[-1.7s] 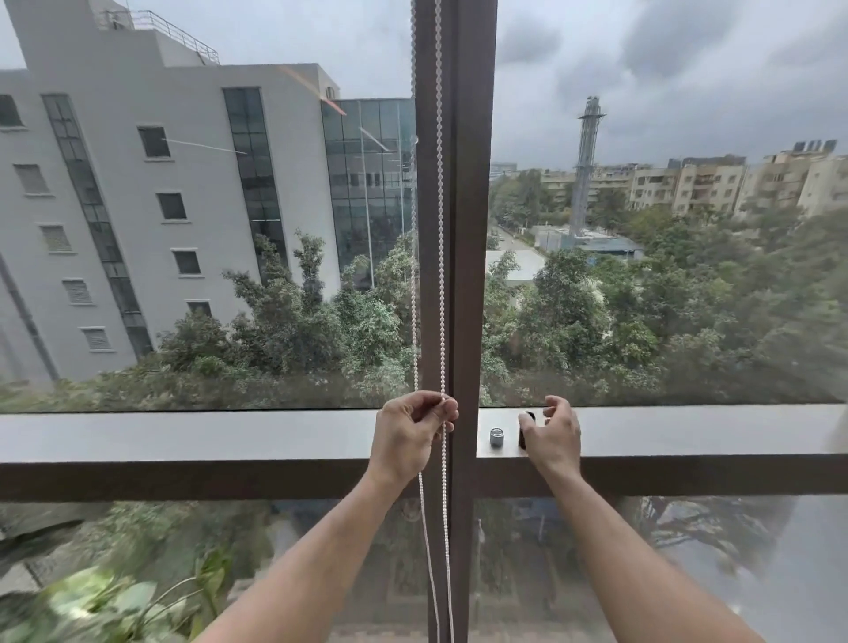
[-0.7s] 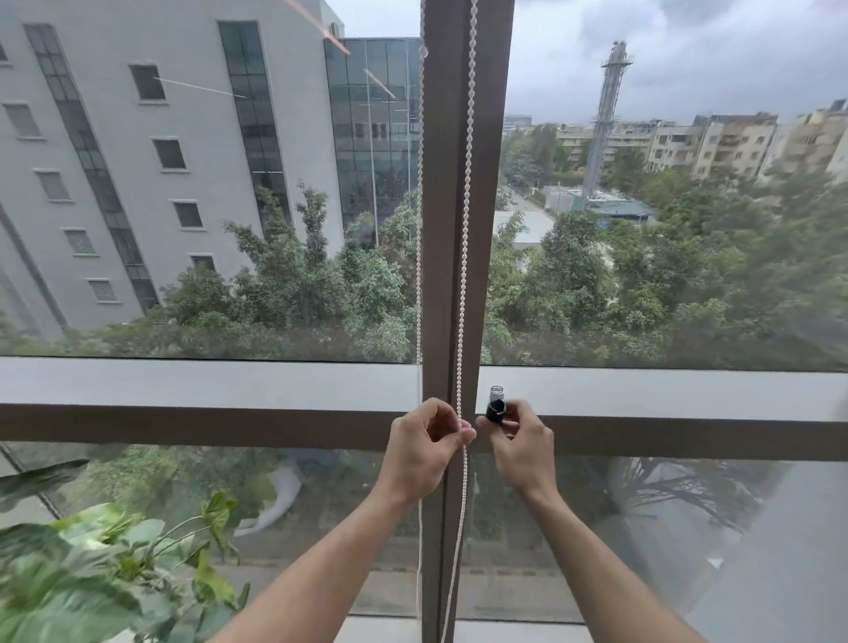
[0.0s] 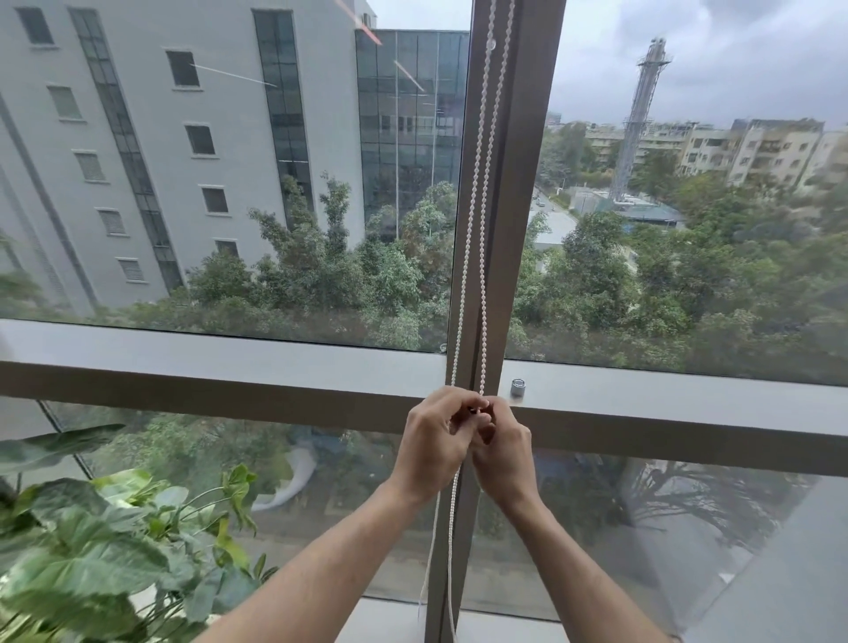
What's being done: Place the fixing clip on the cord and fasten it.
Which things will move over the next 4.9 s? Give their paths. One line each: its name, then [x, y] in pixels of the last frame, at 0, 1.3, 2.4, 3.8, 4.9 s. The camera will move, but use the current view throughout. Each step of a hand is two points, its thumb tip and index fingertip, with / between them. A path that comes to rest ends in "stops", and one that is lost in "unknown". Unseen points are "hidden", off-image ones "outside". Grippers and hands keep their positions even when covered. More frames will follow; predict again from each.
white beaded blind cord: [476, 410] [461, 413] [457, 420] [444, 409] [443, 413]
black clip body: [478, 414] [458, 410] [455, 421] [443, 409] [440, 413]
small gray clip insert: [518, 387] [518, 387] [518, 387] [474, 397] [444, 401]
left hand: [479, 416]/[482, 402] [474, 428]/[466, 398] [472, 443]/[462, 406] [462, 431]/[449, 393] [456, 433]/[451, 396]
right hand: [472, 423]/[470, 412] [454, 443]/[460, 413] [512, 390]/[536, 381] [465, 415]/[466, 379] [452, 406]/[443, 385]

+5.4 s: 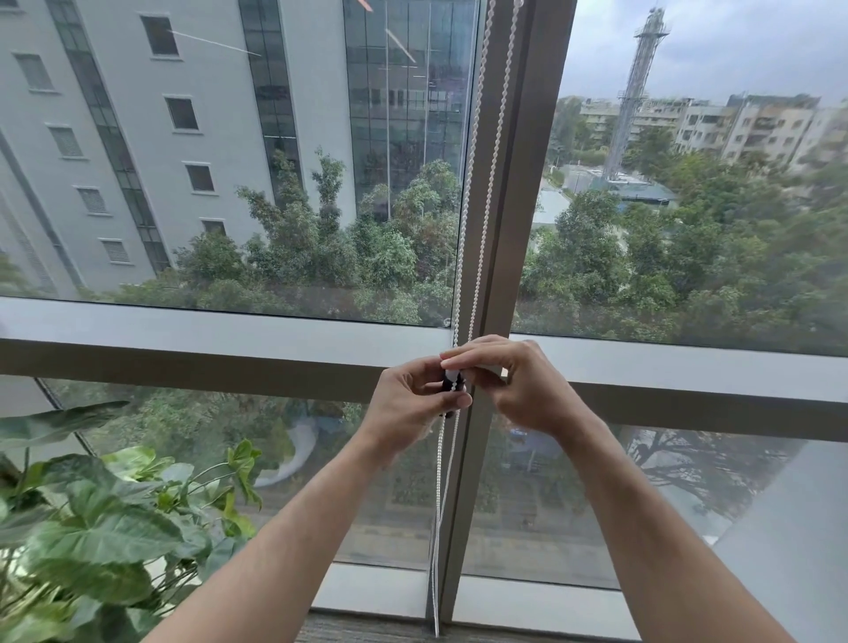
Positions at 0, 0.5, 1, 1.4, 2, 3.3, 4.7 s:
white beaded blind cord: [457, 382] [458, 380] [458, 382] [459, 386] [460, 391] [459, 379] [465, 475]
black clip body: [452, 386] [452, 387] [447, 391] [448, 401] [448, 402] [460, 410] [477, 548]
small gray clip insert: [452, 374] [450, 372] [447, 376] [451, 377] [452, 382] [451, 394] [461, 539]
left hand: [470, 401]/[468, 367] [473, 398]/[472, 363] [471, 400]/[468, 362] [455, 401]/[462, 367] [453, 405]/[441, 382] [454, 423]/[466, 386] [469, 485]/[467, 481]
right hand: [468, 371]/[446, 361] [464, 368]/[443, 358] [466, 372]/[438, 362] [463, 373]/[443, 364] [459, 377]/[458, 351] [460, 415]/[448, 399] [469, 565]/[464, 546]

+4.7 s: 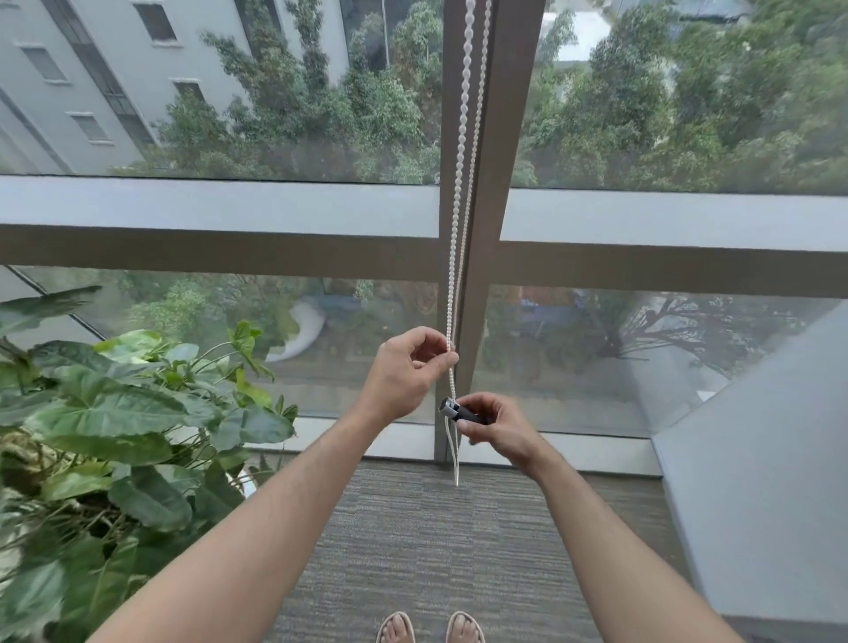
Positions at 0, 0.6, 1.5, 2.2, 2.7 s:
white beaded blind cord: [450, 349] [450, 404] [441, 448] stops
black clip body: [466, 415] [465, 459] [444, 496] [439, 497] hidden
small gray clip insert: [450, 407] [450, 452] [441, 487] [438, 492] hidden
left hand: [455, 358]/[452, 354] [453, 412]/[454, 408] [444, 453]/[446, 449] [445, 460]/[444, 456] [442, 462]/[443, 459]
right hand: [457, 430]/[453, 413] [453, 469]/[449, 452] [438, 504]/[439, 493] [434, 503]/[437, 494] [432, 483]/[436, 473]

